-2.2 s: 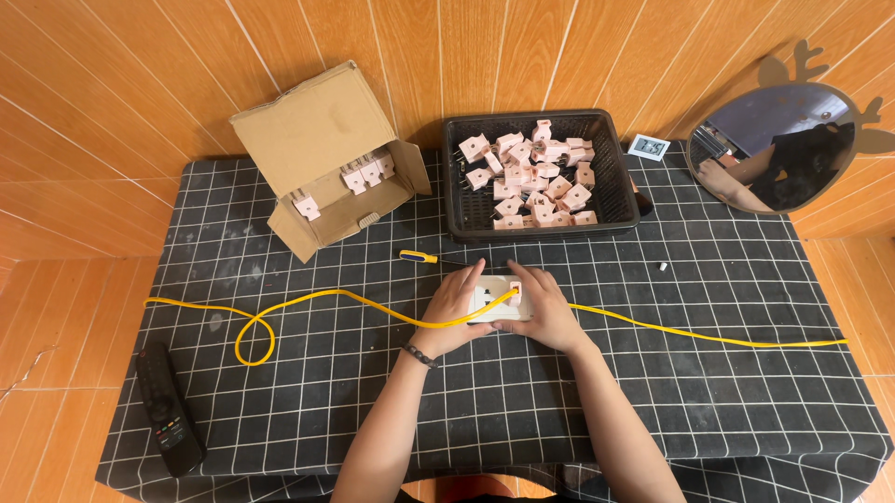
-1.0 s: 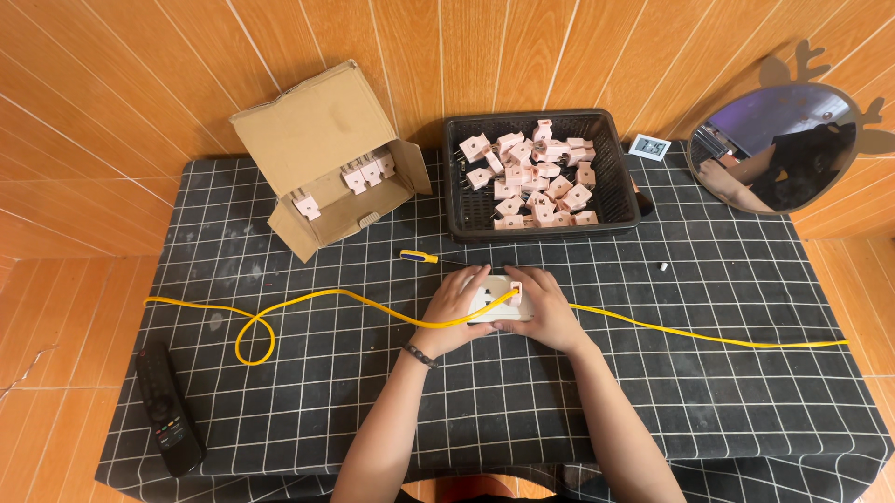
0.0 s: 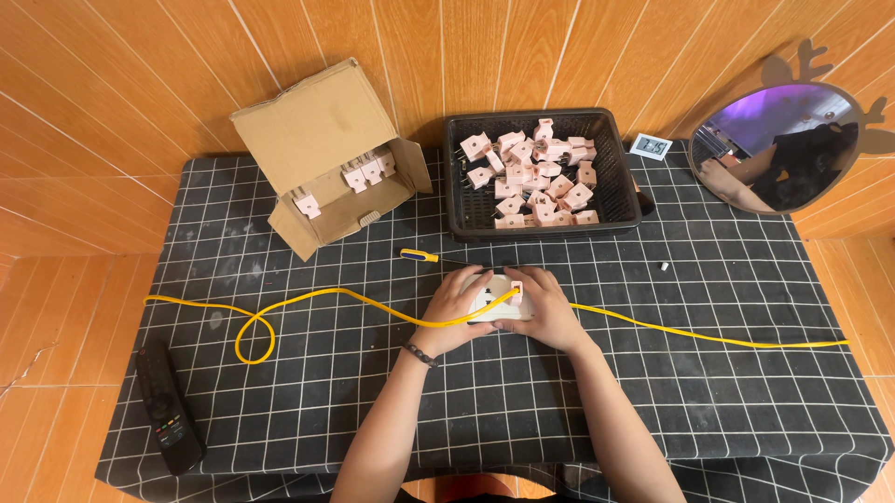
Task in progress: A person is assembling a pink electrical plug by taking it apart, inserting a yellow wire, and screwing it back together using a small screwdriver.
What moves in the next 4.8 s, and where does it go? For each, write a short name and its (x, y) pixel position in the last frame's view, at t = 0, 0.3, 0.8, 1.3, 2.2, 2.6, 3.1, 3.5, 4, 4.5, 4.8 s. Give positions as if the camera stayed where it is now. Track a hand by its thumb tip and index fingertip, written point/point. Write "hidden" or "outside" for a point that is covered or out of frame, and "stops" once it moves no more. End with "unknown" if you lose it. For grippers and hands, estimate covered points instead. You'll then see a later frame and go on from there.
white power strip: (499, 298) (499, 298) (500, 298) (500, 297) (496, 294) (497, 295) (498, 297) (501, 299) (563, 306) (704, 327) (727, 321)
yellow wire: (338, 289) (338, 289) (338, 289) (338, 289) (336, 288) (334, 282) (331, 282) (327, 285) (316, 286) stops
pink plug body: (516, 289) (516, 289) (516, 289) (516, 289) (504, 305) (504, 289) (502, 286) (501, 285) (502, 282) (502, 287) (507, 295)
left hand: (492, 328)/(494, 272) (491, 327)/(493, 271) (491, 326)/(494, 270) (492, 326)/(493, 270) (493, 310)/(500, 303) (492, 303)/(494, 294) (490, 300)/(491, 292) (488, 300)/(490, 290) (489, 298)/(490, 288) (490, 300)/(493, 290) (489, 302)/(497, 293)
right hand: (496, 328)/(507, 272) (496, 329)/(507, 272) (495, 329)/(510, 265) (497, 328)/(507, 268) (497, 325)/(504, 273) (495, 325)/(506, 272) (495, 325)/(507, 272) (496, 326)/(510, 273) (558, 335)/(580, 285) (681, 340)/(740, 320) (704, 323)/(765, 323)

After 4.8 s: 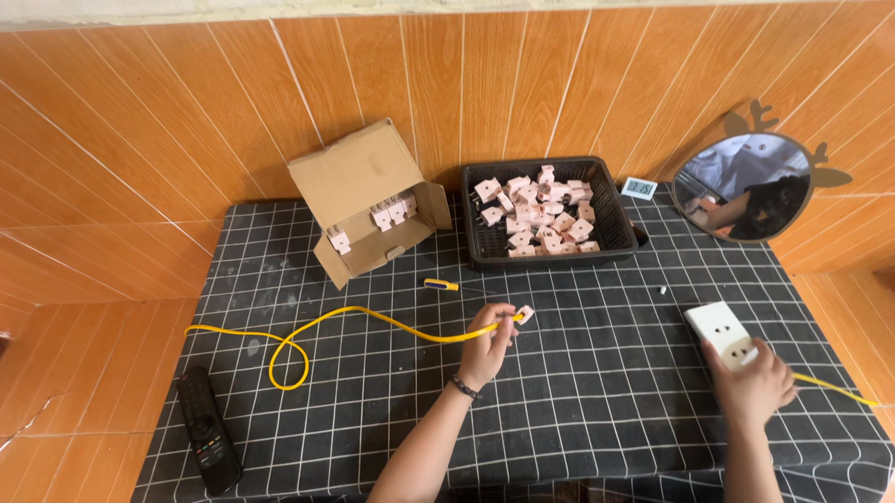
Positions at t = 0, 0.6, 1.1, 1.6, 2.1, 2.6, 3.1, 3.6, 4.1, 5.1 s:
yellow wire: (358, 309) (358, 298) (364, 302) (372, 308) (381, 311) stops
yellow and blue screwdriver: (446, 285) (446, 285) (446, 285) (449, 282) (479, 295) (503, 313) (503, 309) (498, 311) (492, 314) (488, 312)
pink plug body: (524, 314) (530, 291) (543, 296) (552, 301) (568, 297) (563, 301) (557, 302) stops
left hand: (509, 319)/(515, 313) (483, 303)/(512, 295) (540, 354)/(555, 339) (443, 301)/(448, 278) (473, 299)/(479, 289) (505, 319)/(506, 308) (500, 315)/(509, 310) (497, 313)/(504, 304) (487, 305)/(494, 311) (493, 317)/(495, 297)
right hand: (704, 341)/(759, 339) (547, 295)/(530, 298) (555, 292)/(535, 283) (566, 292)/(544, 279) (582, 289)/(560, 278) (576, 295)/(552, 282) (568, 295)/(547, 286) (556, 304)/(552, 294) (551, 306)/(551, 291) (547, 304)/(548, 291)

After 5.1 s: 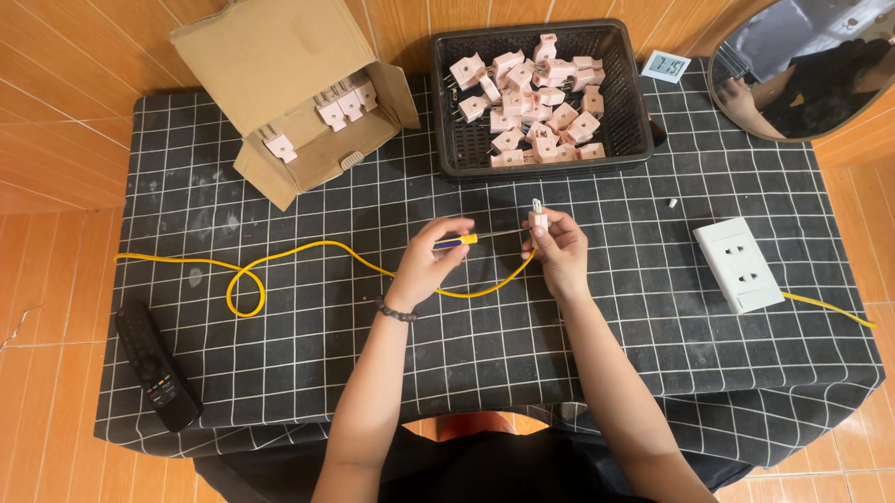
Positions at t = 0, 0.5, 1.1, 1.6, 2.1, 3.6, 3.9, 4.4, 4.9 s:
yellow and blue screwdriver: (461, 240) (462, 245) (458, 240) (460, 244) (461, 239) (459, 238) (446, 235) (480, 272) (487, 281)
pink plug body: (538, 224) (536, 224) (533, 224) (533, 224) (537, 223) (542, 221) (545, 224) (540, 222) (579, 216)
pink plug cover half: hidden hidden hidden hidden hidden (523, 216) (488, 204) stops
left hand: (467, 246)/(471, 222) (458, 230)/(464, 242) (465, 244)/(463, 223) (457, 230)/(461, 234) (465, 246)/(458, 206) (466, 239)/(466, 228) (452, 236)/(450, 226) (488, 277)/(488, 265) (497, 274)/(493, 266)
right hand: (534, 227)/(537, 210) (531, 227)/(533, 211) (529, 228)/(531, 212) (528, 227)/(530, 211) (530, 227)/(532, 211) (536, 223)/(534, 211) (534, 224)/(535, 211) (540, 222)/(532, 209) (572, 215)/(578, 196)

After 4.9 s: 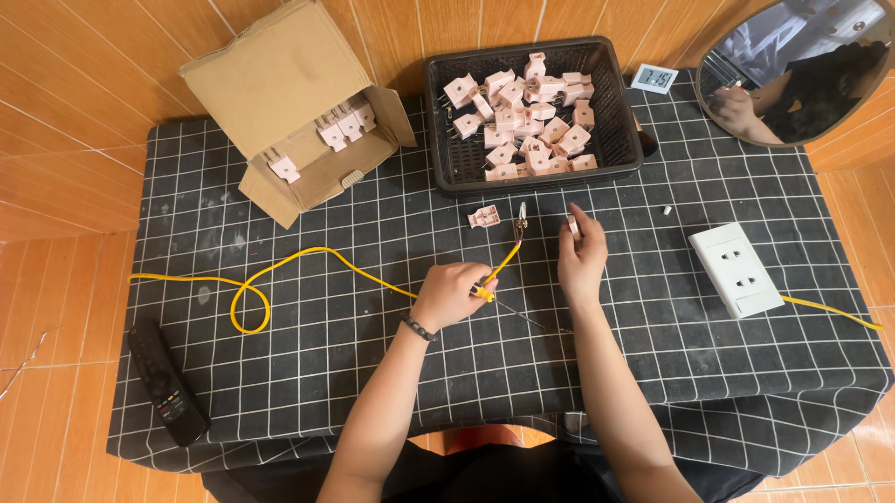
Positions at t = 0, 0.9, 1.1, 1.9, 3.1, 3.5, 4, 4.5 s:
yellow and blue screwdriver: (484, 292) (485, 299) (458, 248) (436, 238) (451, 256) stops
left hand: (495, 285)/(491, 277) (499, 302)/(501, 282) (455, 256)/(457, 232) (442, 242)/(443, 229) (461, 258)/(465, 246) stops
right hand: (566, 225)/(572, 207) (520, 244)/(526, 232) (518, 241)/(524, 229) (522, 239)/(528, 225) (533, 234)/(526, 228) (530, 236)/(524, 231) (527, 237)/(523, 233) (523, 240)/(520, 237)

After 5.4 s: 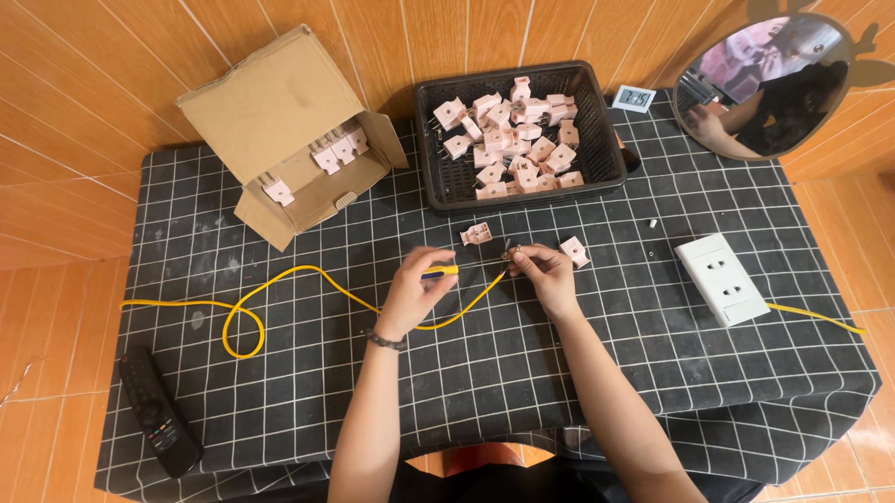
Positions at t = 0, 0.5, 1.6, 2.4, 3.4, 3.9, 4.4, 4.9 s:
yellow and blue screwdriver: (443, 270) (446, 277) (475, 298) (478, 303) (451, 273) stops
left hand: (457, 278)/(454, 255) (457, 276)/(456, 274) (479, 299)/(482, 290) (483, 306)/(487, 295) (459, 277)/(462, 266) (450, 269)/(460, 263) (448, 268)/(455, 274) (463, 280)/(466, 263)
right hand: (514, 253)/(511, 250) (521, 249)/(519, 246) (527, 248)/(526, 246) (532, 246)/(520, 239) (527, 252)/(518, 247) (514, 258)/(510, 257) stops

